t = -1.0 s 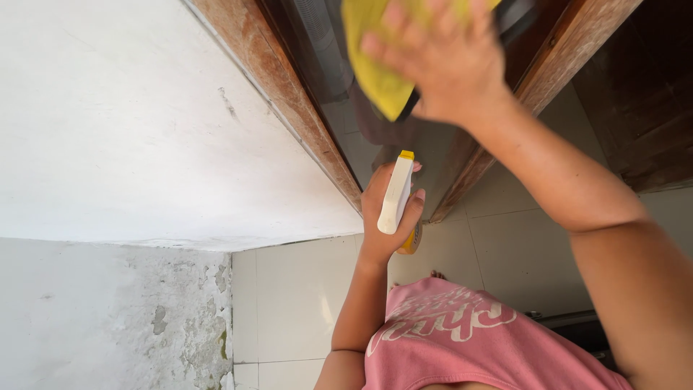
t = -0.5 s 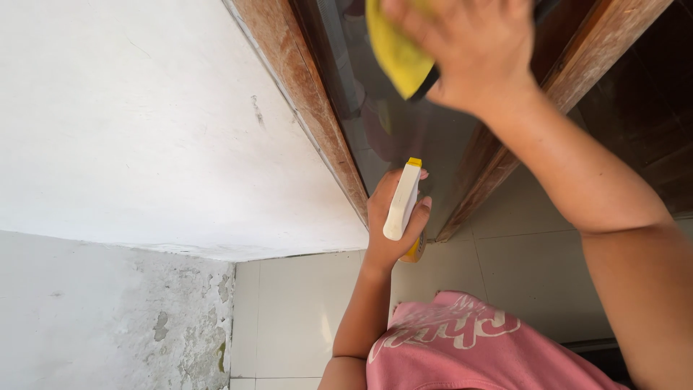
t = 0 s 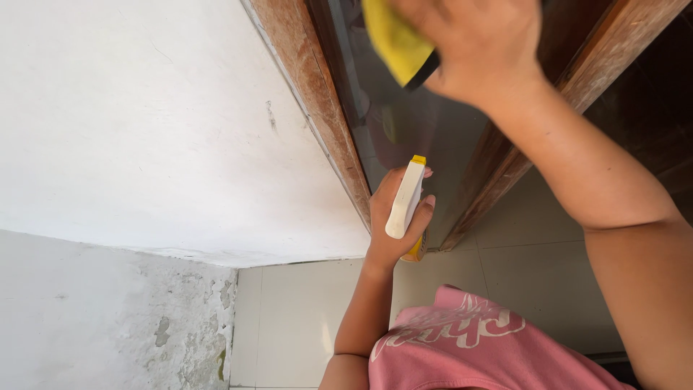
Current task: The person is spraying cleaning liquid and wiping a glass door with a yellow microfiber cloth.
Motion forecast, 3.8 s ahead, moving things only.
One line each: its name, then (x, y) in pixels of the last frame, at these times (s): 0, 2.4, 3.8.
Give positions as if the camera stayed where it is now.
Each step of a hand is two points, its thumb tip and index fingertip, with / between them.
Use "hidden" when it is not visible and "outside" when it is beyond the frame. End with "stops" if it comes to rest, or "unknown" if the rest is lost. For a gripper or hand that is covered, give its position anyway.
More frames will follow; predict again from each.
yellow spray bottle with white trigger head: (409, 210) (366, 226) (376, 224)
yellow microfiber cloth with black trim: (409, 30) hidden (424, 91)
left hand: (430, 202)/(426, 173) (374, 212)/(364, 181) (388, 207)/(375, 174)

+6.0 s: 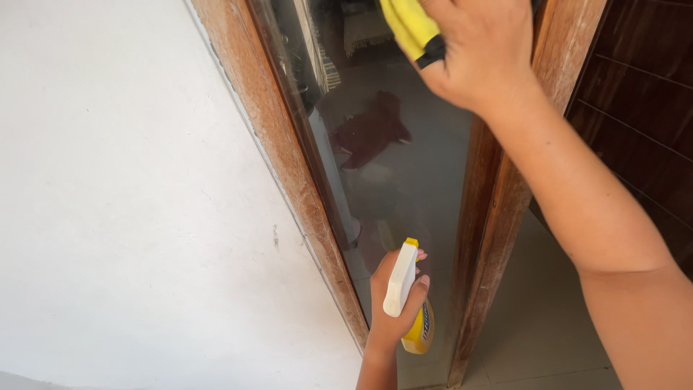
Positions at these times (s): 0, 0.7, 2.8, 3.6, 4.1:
yellow spray bottle with white trigger head: (410, 298) (413, 292) (386, 312) (385, 329) (405, 306)
yellow microfiber cloth with black trim: hidden (368, 110) (355, 98) (422, 135) (461, 157)
left hand: (422, 280)/(420, 250) (428, 272)/(424, 243) (395, 295)/(387, 265) (397, 315)/(389, 282) (425, 298)/(416, 266)

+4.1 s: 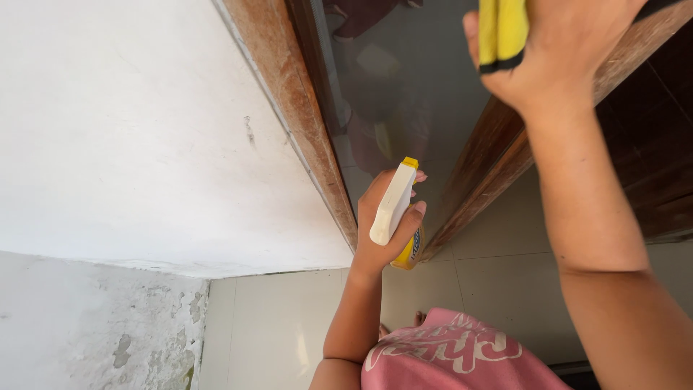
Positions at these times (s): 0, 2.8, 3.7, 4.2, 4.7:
yellow spray bottle with white trigger head: (400, 216) (387, 212) (351, 256) (349, 281) (356, 282)
yellow microfiber cloth with black trim: (506, 27) outside (384, 184) (373, 147) (356, 93)
left hand: (422, 209)/(418, 173) (403, 195)/(402, 159) (357, 239)/(350, 204) (354, 265)/(346, 232) (361, 267)/(352, 236)
right hand: (480, 46)/outside outside (391, 195)/(362, 190) unknown

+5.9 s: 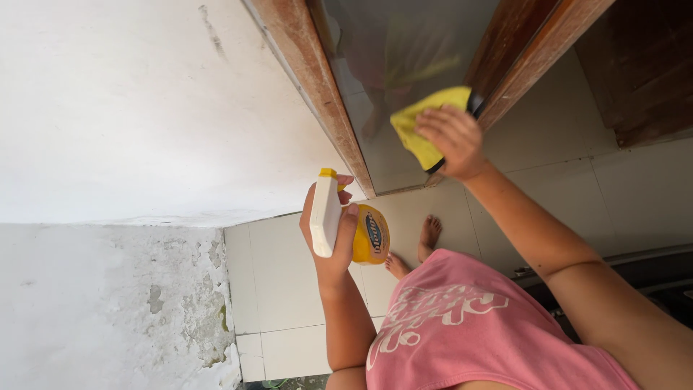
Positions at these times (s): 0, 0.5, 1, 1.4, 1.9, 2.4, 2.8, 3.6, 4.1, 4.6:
yellow spray bottle with white trigger head: (349, 222) (375, 173) (381, 151) (385, 170) (401, 177) (396, 166) (394, 171) (374, 204) stops
yellow microfiber cloth with black trim: (433, 124) (475, 46) (443, 119) (442, 152) (476, 59) (466, 104) (451, 132) (451, 94) (420, 147) (411, 98)
left hand: (353, 212)/(345, 181) (388, 162)/(382, 132) (394, 142)/(391, 116) (397, 158)/(395, 132) (420, 168)/(416, 139) (410, 156)/(409, 132) (409, 161)/(408, 138) (381, 192)/(377, 167) (389, 190)/(381, 163) (380, 191)/(372, 167)
right hand: (415, 154)/(418, 127) (440, 59)/(459, 40) (423, 123)/(429, 116) (430, 167)/(433, 156) (456, 66)/(476, 43) (446, 103)/(459, 96) (437, 126)/(447, 129) (443, 115)/(449, 92) (426, 138)/(400, 141) (400, 116)/(383, 105)

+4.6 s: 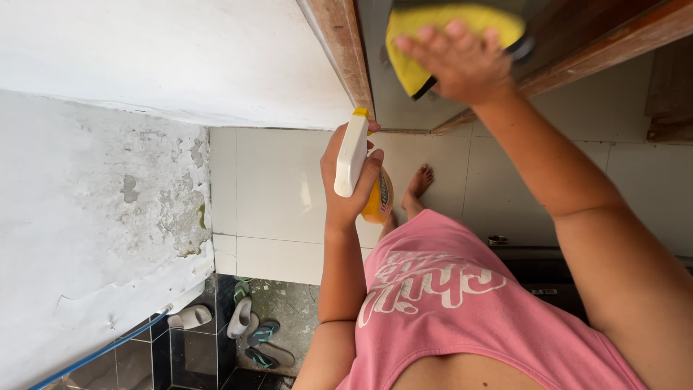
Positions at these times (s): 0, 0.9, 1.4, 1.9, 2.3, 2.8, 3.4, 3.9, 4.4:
yellow spray bottle with white trigger head: (364, 171) (346, 167) (364, 147) (365, 136) (359, 129) (352, 128) (354, 150) (350, 185) (385, 185)
yellow microfiber cloth with black trim: (447, 41) (406, 90) (482, 21) (435, 69) (431, 73) outside outside (414, 119) (480, 130)
left hand: (375, 157)/(374, 126) (357, 153)/(353, 122) (382, 138)/(381, 103) (385, 129)/(385, 93) (383, 122)/(381, 81) (375, 123)/(372, 78) (375, 145)/(374, 103) (373, 177)/(377, 140) (409, 179)/(425, 146)
right hand: (427, 61)/(409, 43) (408, 87)/(383, 80) (431, 46)/(412, 13) (424, 73)/(400, 57) (425, 73)/(397, 60) (435, 10)/outside outside (411, 123)/(392, 109) (509, 121)/(490, 100)

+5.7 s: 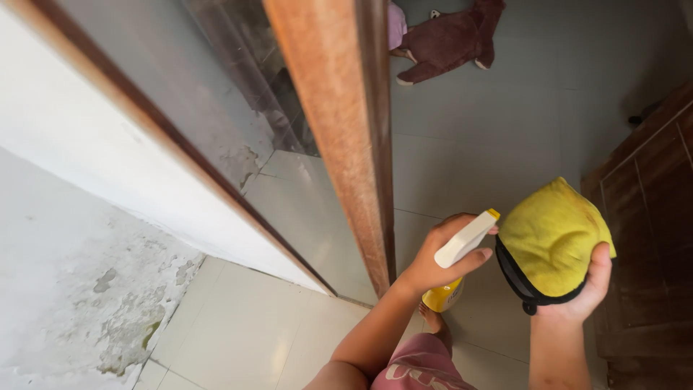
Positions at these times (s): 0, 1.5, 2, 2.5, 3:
yellow spray bottle with white trigger head: (455, 261) (422, 77) (396, 92) (364, 114) (367, 152)
yellow microfiber cloth with black trim: (552, 242) (432, 66) (376, 87) (314, 129) (259, 204)
left hand: (487, 254)/(494, 231) (430, 68)/(421, 54) (390, 82)/(377, 72) (350, 106)/(336, 102) (345, 149)/(332, 151)
right hand: (609, 249)/(579, 217) (451, 43)/(430, 47) (378, 60)/(362, 73) (302, 103)/(292, 125) (254, 176)/(236, 218)

